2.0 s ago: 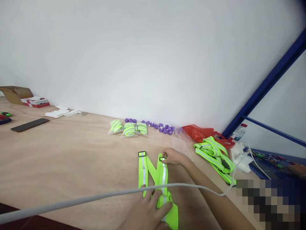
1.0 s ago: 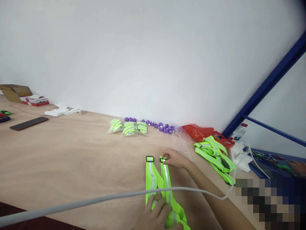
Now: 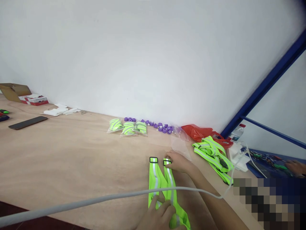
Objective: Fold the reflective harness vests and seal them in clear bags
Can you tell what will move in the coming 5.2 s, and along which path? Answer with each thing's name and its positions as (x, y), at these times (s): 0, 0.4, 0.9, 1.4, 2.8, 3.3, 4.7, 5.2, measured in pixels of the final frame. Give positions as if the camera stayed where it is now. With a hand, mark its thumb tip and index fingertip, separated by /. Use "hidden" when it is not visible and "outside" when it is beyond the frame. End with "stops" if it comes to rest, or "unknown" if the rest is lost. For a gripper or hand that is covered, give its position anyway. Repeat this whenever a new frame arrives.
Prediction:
neon green reflective harness vest: (164, 190) (164, 190) (163, 191) (163, 191) (164, 191) (164, 192) (164, 196) (163, 200)
left hand: (185, 229)/(177, 217) (182, 229)/(174, 214) (181, 225)/(174, 211) (184, 226)/(175, 211) (183, 229)/(185, 222) (180, 225)/(183, 221) (155, 214)/(158, 211) unknown
right hand: (167, 165)/(165, 161) (152, 159)/(151, 154) (151, 165)/(149, 161) (154, 163)/(153, 161) (161, 162)/(156, 159) (166, 170)/(160, 161) unknown

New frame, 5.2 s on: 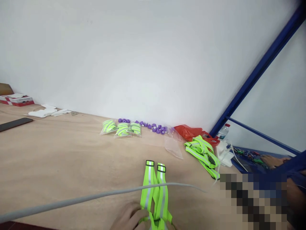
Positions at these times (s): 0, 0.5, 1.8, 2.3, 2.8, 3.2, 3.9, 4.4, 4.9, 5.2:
neon green reflective harness vest: (156, 197) (156, 201) (155, 195) (154, 199) (153, 206) (157, 203) (155, 197) (152, 196) stops

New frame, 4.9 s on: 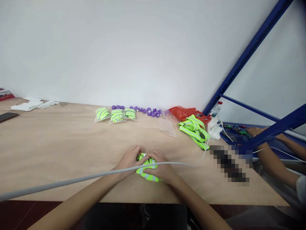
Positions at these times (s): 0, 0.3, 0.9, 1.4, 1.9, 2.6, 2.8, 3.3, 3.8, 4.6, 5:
neon green reflective harness vest: (148, 167) (148, 167) (153, 170) (154, 171) (153, 170) (154, 170) (157, 170) (166, 160) (167, 154) (158, 174) (152, 177)
clear zip bag: (168, 126) (168, 126) (168, 126) (168, 126) (168, 126) (168, 126) (168, 126) (169, 128) (170, 136) (152, 147) (146, 149)
left hand: (148, 157)/(145, 155) (147, 165)/(147, 156) (149, 164)/(150, 157) (150, 165)/(152, 159) (149, 167)/(153, 160) (157, 132)/(159, 129) (166, 132)/(168, 129) (165, 132)/(166, 128) (162, 137)/(162, 139) (135, 131)/(136, 135) (133, 138)/(129, 140)
right hand: (144, 170)/(145, 158) (146, 165)/(149, 155) (165, 175)/(160, 169) (156, 178)/(150, 162) (152, 175)/(152, 161) (156, 175)/(150, 162) (159, 174)/(154, 163) (166, 162)/(163, 151) (169, 157)/(162, 147) (169, 177)/(159, 169) (165, 179)/(153, 175)

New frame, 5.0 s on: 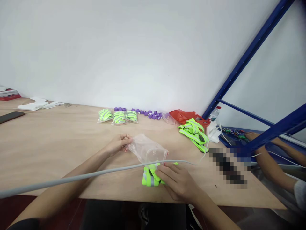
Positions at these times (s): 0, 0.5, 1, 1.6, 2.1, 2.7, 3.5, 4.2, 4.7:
neon green reflective harness vest: (153, 175) (148, 180) (166, 177) (158, 179) (154, 179) (154, 171) (142, 170) (142, 160) (142, 162)
clear zip bag: (147, 150) (142, 162) (136, 152) (131, 160) (134, 169) (141, 169) (143, 170) (145, 157) (143, 159)
left hand: (135, 138)/(131, 141) (146, 181)/(162, 156) (137, 159)/(147, 143) (141, 178)/(154, 157) (150, 193)/(160, 158) (154, 186)/(158, 153) (154, 189)/(162, 159) (139, 161)/(146, 147) (142, 149)/(147, 144)
right hand: (165, 178)/(154, 173) (157, 182)/(151, 180) (164, 177)/(162, 165) (155, 170)/(151, 163) (152, 164)/(155, 163) (159, 156)/(157, 157) (159, 172)/(153, 174) (158, 155)/(156, 149) (156, 146)/(156, 146)

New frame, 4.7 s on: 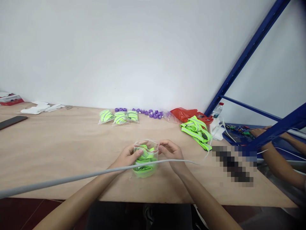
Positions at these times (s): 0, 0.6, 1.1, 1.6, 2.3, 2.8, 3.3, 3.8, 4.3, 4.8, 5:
neon green reflective harness vest: (144, 162) (146, 163) (146, 166) (147, 165) (146, 166) stops
clear zip bag: (145, 159) (146, 161) (146, 164) (147, 163) (146, 164) stops
left hand: (144, 150)/(149, 143) (146, 150)/(148, 144) (148, 152)/(153, 149) (151, 151)/(153, 149) (152, 153)/(152, 153) (152, 153)/(152, 155) (153, 154)/(152, 157) stops
right hand: (158, 146)/(158, 145) (159, 148)/(159, 148) (156, 155)/(156, 148) (155, 151)/(157, 152) (154, 152)/(155, 155) (153, 152)/(153, 155) (152, 154)/(154, 157) (152, 156)/(153, 158) stops

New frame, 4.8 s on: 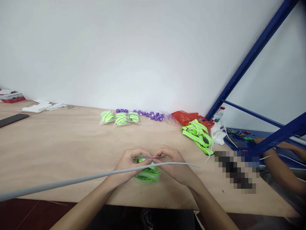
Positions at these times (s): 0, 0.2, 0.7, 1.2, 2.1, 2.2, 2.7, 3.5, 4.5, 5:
neon green reflective harness vest: (147, 171) (147, 172) (148, 171) (148, 170) (149, 167) (150, 166) (152, 147) (145, 120) stops
clear zip bag: (147, 169) (147, 170) (148, 170) (148, 169) (148, 166) (149, 165) (152, 149) (145, 121) stops
left hand: (154, 158)/(153, 160) (154, 159)/(153, 160) (154, 159)/(153, 161) (153, 158)/(154, 161) (148, 179)/(148, 147) (148, 176)/(151, 155) (137, 150)/(141, 142) (138, 150)/(140, 145) stops
right hand: (153, 159)/(154, 162) (153, 160)/(154, 162) (153, 160)/(154, 162) (153, 159)/(155, 162) (155, 155)/(156, 159) (156, 153)/(157, 157) (157, 156)/(155, 157) (146, 129)/(141, 125) (194, 136)/(196, 132) (192, 133)/(193, 133)

